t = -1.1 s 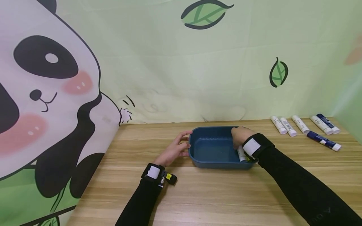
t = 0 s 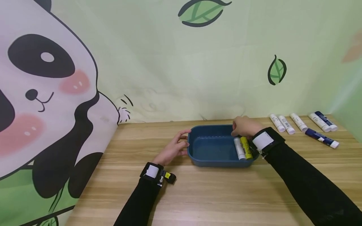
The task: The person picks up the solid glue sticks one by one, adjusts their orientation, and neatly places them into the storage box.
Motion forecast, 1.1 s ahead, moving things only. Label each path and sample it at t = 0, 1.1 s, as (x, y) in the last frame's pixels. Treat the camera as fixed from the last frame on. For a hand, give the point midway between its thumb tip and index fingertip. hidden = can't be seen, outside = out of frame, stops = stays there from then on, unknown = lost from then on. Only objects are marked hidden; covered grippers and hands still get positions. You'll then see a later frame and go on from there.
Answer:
right hand: (227, 132) (256, 120)

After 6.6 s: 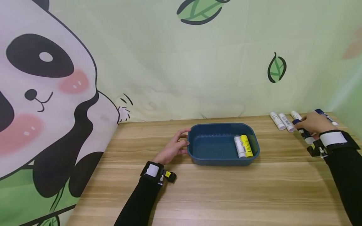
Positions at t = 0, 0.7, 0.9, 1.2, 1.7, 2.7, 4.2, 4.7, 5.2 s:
dark blue glue stick: (304, 132) (290, 128) (285, 129) (277, 126) (267, 125) (250, 129) (238, 140) (236, 143) (234, 146)
right hand: (287, 125) (276, 122) (272, 122) (263, 120) (254, 119) (237, 123) (226, 131) (226, 135) (225, 138)

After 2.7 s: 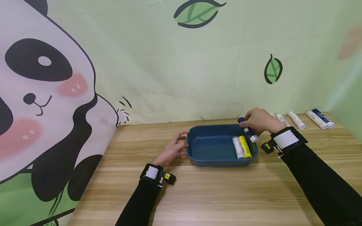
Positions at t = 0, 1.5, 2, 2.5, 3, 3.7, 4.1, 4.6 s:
dark blue glue stick: (248, 129) (236, 141) (234, 144) (232, 147) stops
right hand: (235, 124) (224, 132) (224, 136) (223, 139) stops

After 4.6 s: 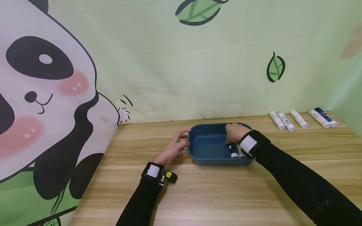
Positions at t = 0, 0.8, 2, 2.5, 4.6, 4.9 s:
dark blue glue stick: (232, 148) (232, 148) (223, 147) stops
right hand: (222, 138) (222, 138) (235, 121) (257, 113) (263, 113) (264, 113)

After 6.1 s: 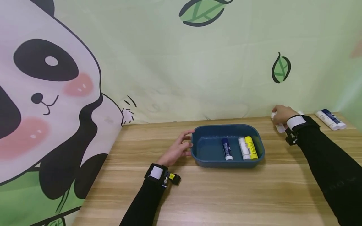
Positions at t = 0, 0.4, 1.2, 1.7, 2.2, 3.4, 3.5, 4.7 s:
white glue stick: (278, 122) (276, 121) (276, 119) (271, 116) (264, 116) (244, 131) (243, 133) (239, 147)
right hand: (265, 117) (264, 115) (263, 114) (258, 111) (250, 111) (231, 125) (230, 127) (228, 143)

